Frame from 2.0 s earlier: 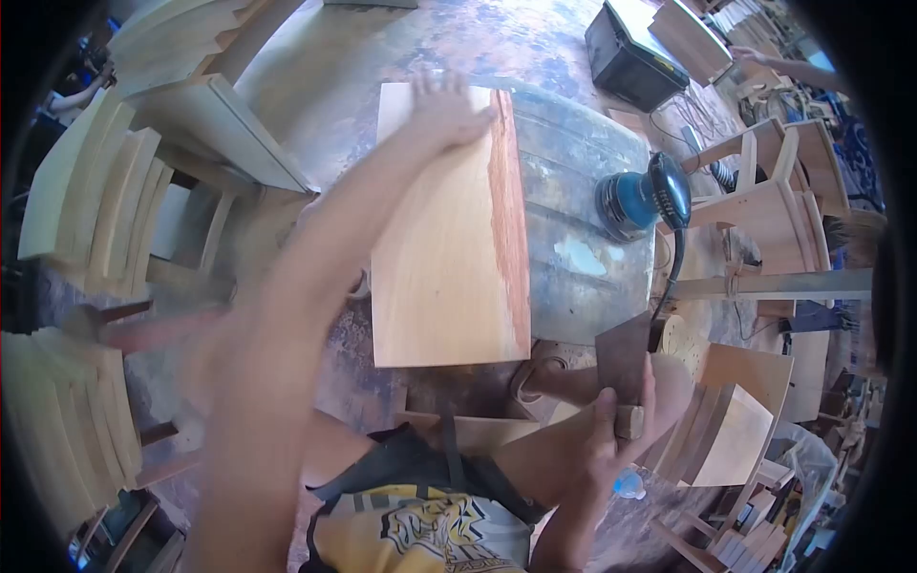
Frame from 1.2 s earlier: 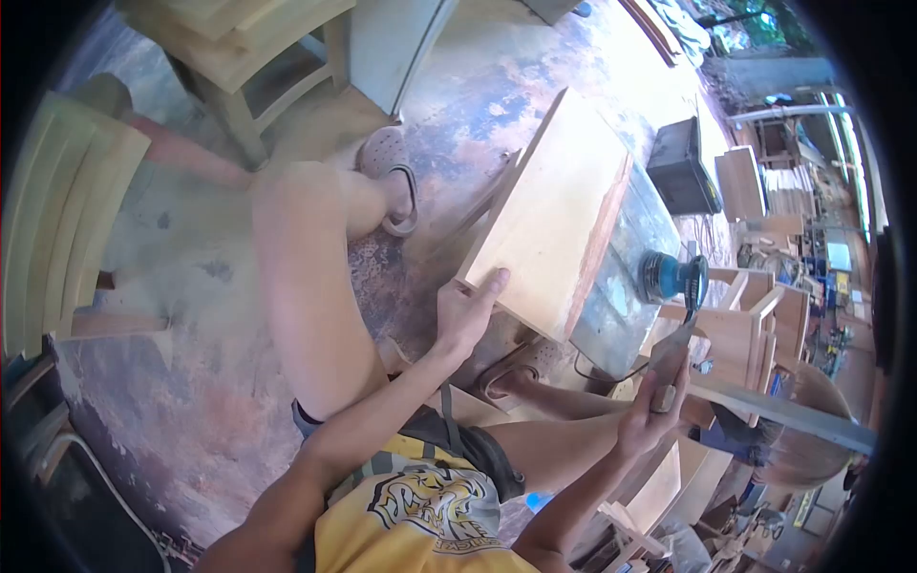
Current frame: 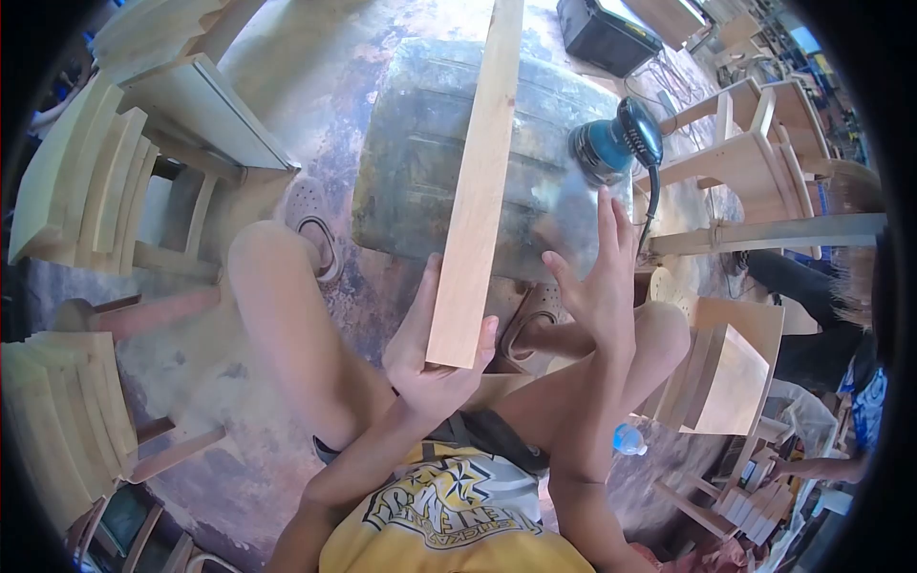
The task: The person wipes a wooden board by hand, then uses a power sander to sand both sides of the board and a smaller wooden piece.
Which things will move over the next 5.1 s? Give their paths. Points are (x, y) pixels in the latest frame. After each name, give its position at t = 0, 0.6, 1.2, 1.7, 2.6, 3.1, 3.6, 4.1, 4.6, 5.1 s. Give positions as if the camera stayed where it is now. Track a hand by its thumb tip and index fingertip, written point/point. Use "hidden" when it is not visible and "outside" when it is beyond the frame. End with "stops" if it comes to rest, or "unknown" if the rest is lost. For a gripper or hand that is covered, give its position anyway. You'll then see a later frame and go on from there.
wooden board with reddish edge stripe: (480, 186) (421, 180) hidden hidden hidden hidden hidden hidden hidden hidden
wide metal scraper with wooden handle: (576, 222) (550, 215) (550, 215) (550, 215) (550, 215) (550, 215) (550, 215) (556, 214) (713, 467) (531, 469)
plain curved wooden board: (734, 381) (734, 381) (734, 381) (734, 381) (706, 369) (702, 385) (635, 363) (326, 292) (461, 244) (491, 238)
left hand: (487, 319)/(424, 261) (387, 297)/(328, 234) unknown
right hand: (577, 241)/(606, 192) (591, 268)/(583, 289) (562, 274)/(561, 277) (551, 278)/(553, 277) (760, 414)/(755, 420) (715, 465)/(707, 458) (745, 453)/(750, 412) (523, 250)/(546, 216) (700, 487)/(723, 472) (511, 468)/(525, 463)

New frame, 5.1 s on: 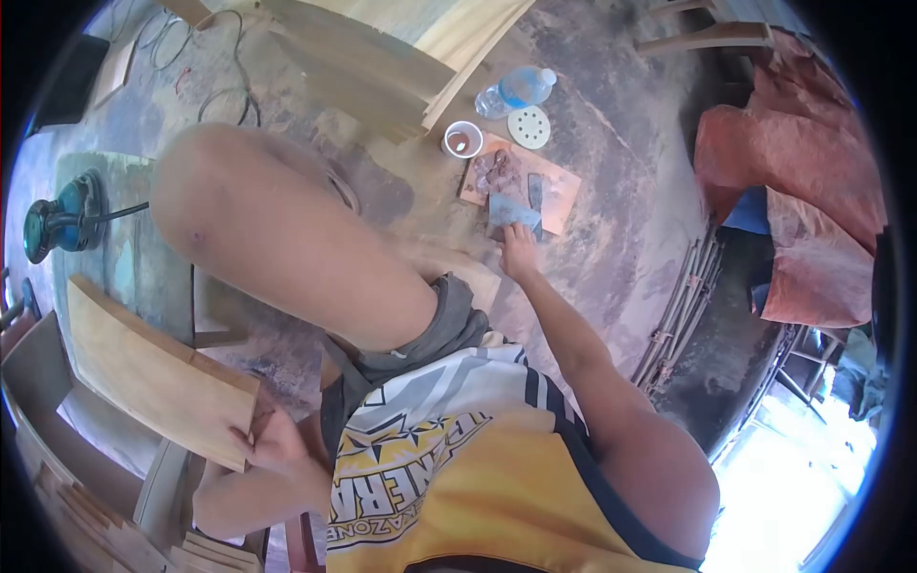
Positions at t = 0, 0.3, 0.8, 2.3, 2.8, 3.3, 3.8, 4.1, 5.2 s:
plain curved wooden board: (158, 375) (157, 374) (112, 473) (147, 352) (129, 398) (113, 452) (140, 385) (143, 388) (134, 397)
blue and black orbital sander: (66, 219) (66, 219) (66, 219) (60, 344) (56, 308) (62, 316) (69, 349) (76, 373) (65, 376)
left hand: (228, 426)/(228, 389) (248, 421)/(257, 377) (306, 377)/(308, 373) (295, 363)/(300, 333) (259, 402)/(256, 371) (237, 439)/(228, 417) (269, 375)/(257, 357) (262, 377)/(253, 365) (254, 377)/(250, 363)

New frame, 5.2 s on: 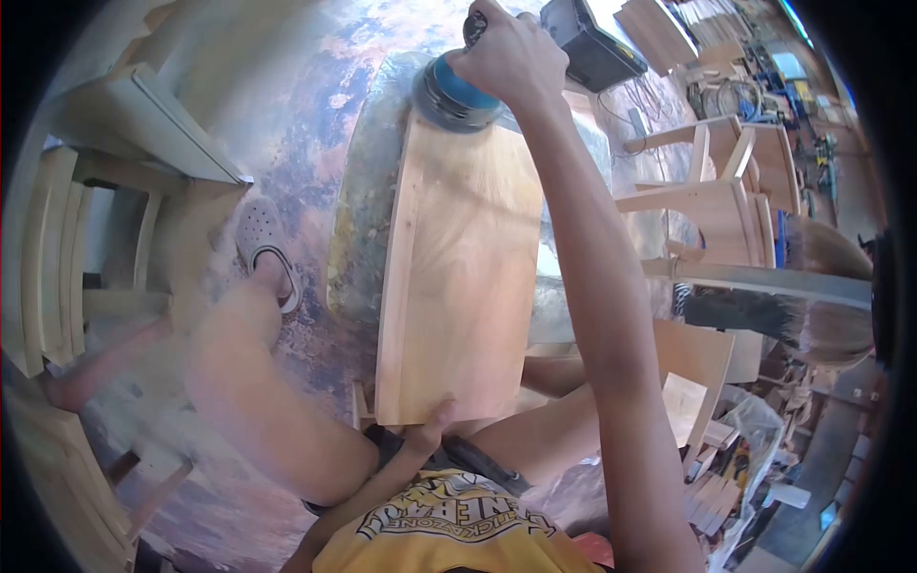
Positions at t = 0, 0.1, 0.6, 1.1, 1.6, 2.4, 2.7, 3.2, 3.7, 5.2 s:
plain curved wooden board: (461, 265) (459, 267) (457, 265) (463, 270) (465, 289) (468, 269) (466, 264) (460, 268) (459, 266) (465, 316)
blue and black orbital sander: (463, 83) (492, 95) (537, 120) (438, 106) (404, 154) (453, 165) (488, 142) (508, 157) (483, 143) (547, 202)
left hand: (445, 399)/(447, 387) (444, 406)/(447, 396) (447, 404)/(444, 382) (454, 403)/(451, 385) (460, 400)/(454, 388) (453, 412)/(448, 385) (425, 410)/(427, 381) (441, 410)/(433, 374) (436, 404)/(434, 385) (542, 233)/(540, 188)
right hand: (479, 48)/(484, 22) (513, 63)/(516, 34) (538, 92)/(563, 59) (430, 74)/(453, 29) (417, 133)/(427, 76) (470, 139)/(490, 94) (508, 97)/(526, 65) (533, 123)/(549, 93) (509, 104)/(514, 73) (575, 199)/(584, 168)

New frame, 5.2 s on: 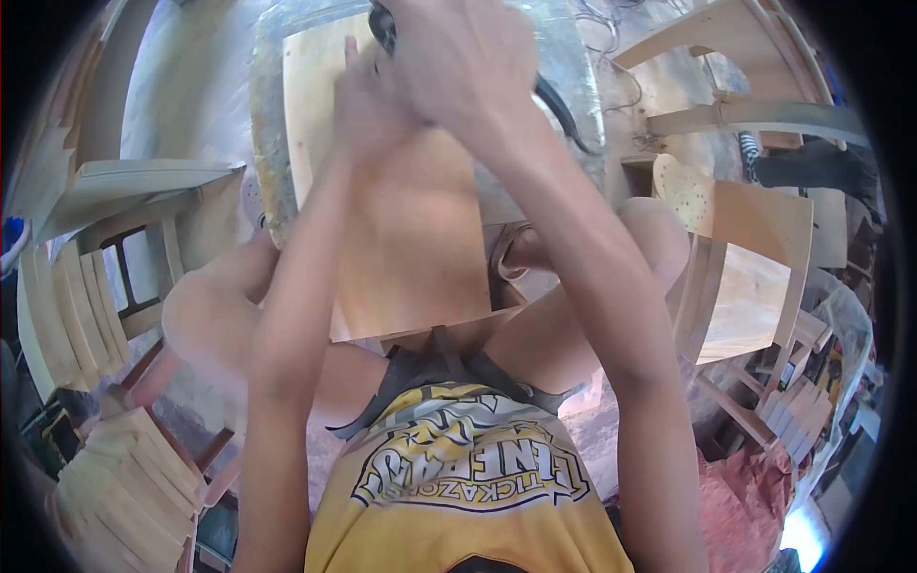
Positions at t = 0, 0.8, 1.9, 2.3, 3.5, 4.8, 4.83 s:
plain curved wooden board: (398, 193) (398, 193) (398, 193) (380, 163) (413, 128) stops
blue and black orbital sander: (408, 54) (421, 144) (436, 226) (392, 68) outside outside outside
left hand: (450, 89)/(419, 44) (470, 150)/(441, 100) (360, 291)/(299, 266) (339, 277)/(349, 266) (378, 219)/(376, 248) (334, 154)/(297, 133) (331, 152)/(294, 131)
right hand: (403, 33)/outside (429, 114)/(426, 75) (454, 220)/(428, 158) (394, 41)/outside outside outside outside

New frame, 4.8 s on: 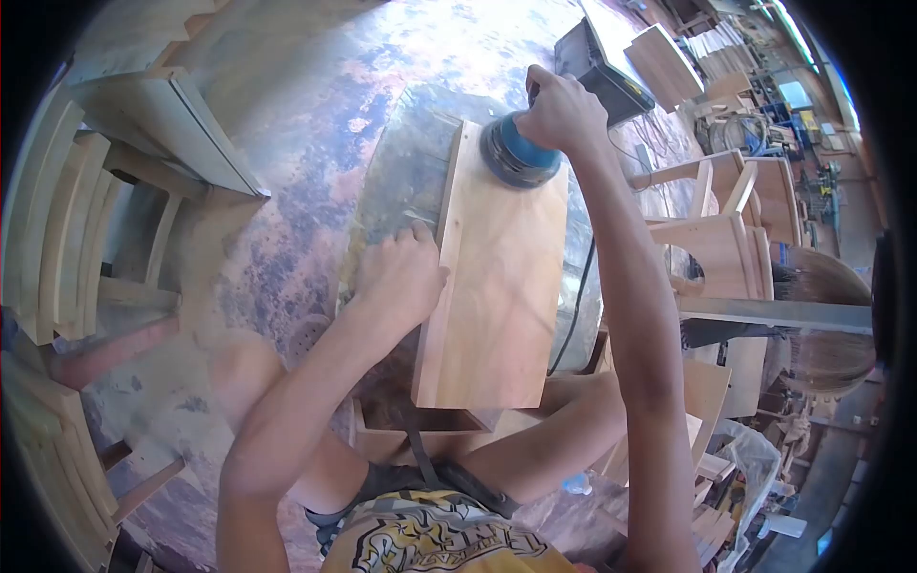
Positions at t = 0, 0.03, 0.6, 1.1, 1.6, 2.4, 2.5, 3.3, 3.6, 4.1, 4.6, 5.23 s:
plain curved wooden board: (494, 272) (494, 270) (492, 294) (492, 294) (492, 294) (492, 294) (492, 294) (489, 308) (486, 282) (490, 275) (494, 273) (481, 282)
blue and black orbital sander: (521, 143) (516, 139) (522, 186) (538, 247) (546, 261) (497, 257) (480, 286) (468, 290) (516, 264) (521, 291) (573, 301) (533, 367)
left hand: (441, 270)/(411, 229) (440, 267)/(410, 226) (538, 234)/(517, 150) (554, 263)/(514, 188) (490, 214)/(498, 207) (388, 279)/(392, 259) (383, 316)/(389, 298) (445, 394)/(417, 350) (435, 378)/(401, 354) (431, 371)/(395, 345) (458, 381)/(432, 354) (481, 396)/(494, 375)
right hand: (531, 114)/(533, 92) (526, 110)/(528, 88) (591, 138)/(585, 115) (627, 247)/(640, 249) (561, 262)/(574, 202) (514, 243)/(524, 206) (500, 278)/(507, 237) (473, 275)/(494, 229) (532, 251)/(552, 215) (539, 284)/(560, 245) (589, 294)/(614, 262) (545, 356)/(571, 328)

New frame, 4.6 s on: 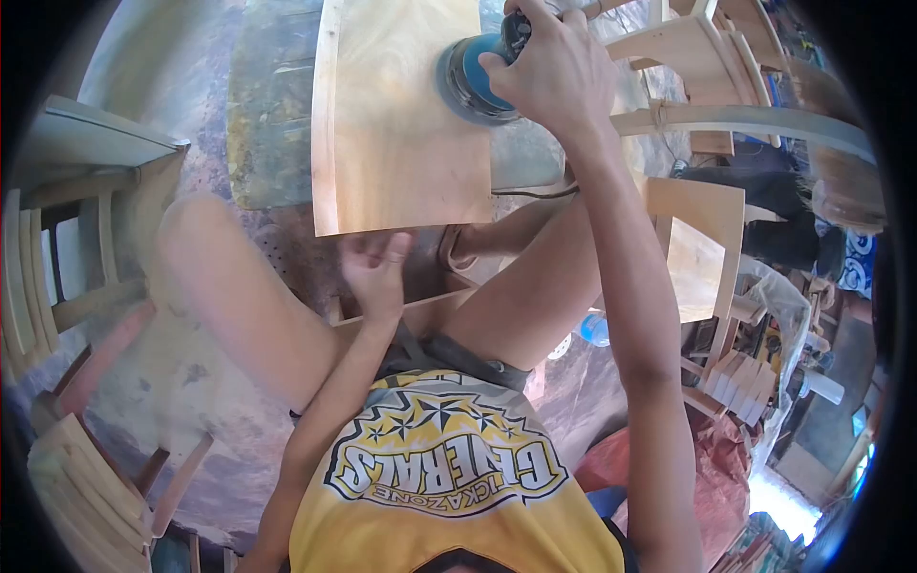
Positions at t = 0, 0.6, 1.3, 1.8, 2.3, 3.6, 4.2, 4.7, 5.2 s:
plain curved wooden board: (407, 97) (395, 111) (396, 121) (398, 113) (397, 103) (364, 73) (417, 156) (381, 72) (390, 120)
blue and black orbital sander: (487, 74) (455, 162) (472, 179) (467, 169) (419, 166) (301, 207) (324, 147) (331, 159) (289, 95)
left hand: (396, 226)/(363, 207) (430, 236)/(440, 208) (424, 245)/(437, 210) (424, 243)/(437, 215) (431, 241)/(442, 210) (434, 245)/(440, 201) (435, 252)/(439, 206) (350, 258)/(343, 206) (339, 255)/(342, 199)
right hand: (504, 59)/(523, 16) (465, 143)/(482, 92) (496, 162)/(521, 114) (478, 147)/(498, 96) (431, 141)/(441, 84) (315, 181)/(297, 125) (331, 116)/(328, 64) (351, 139)/(339, 98) (297, 55)/(297, 17)

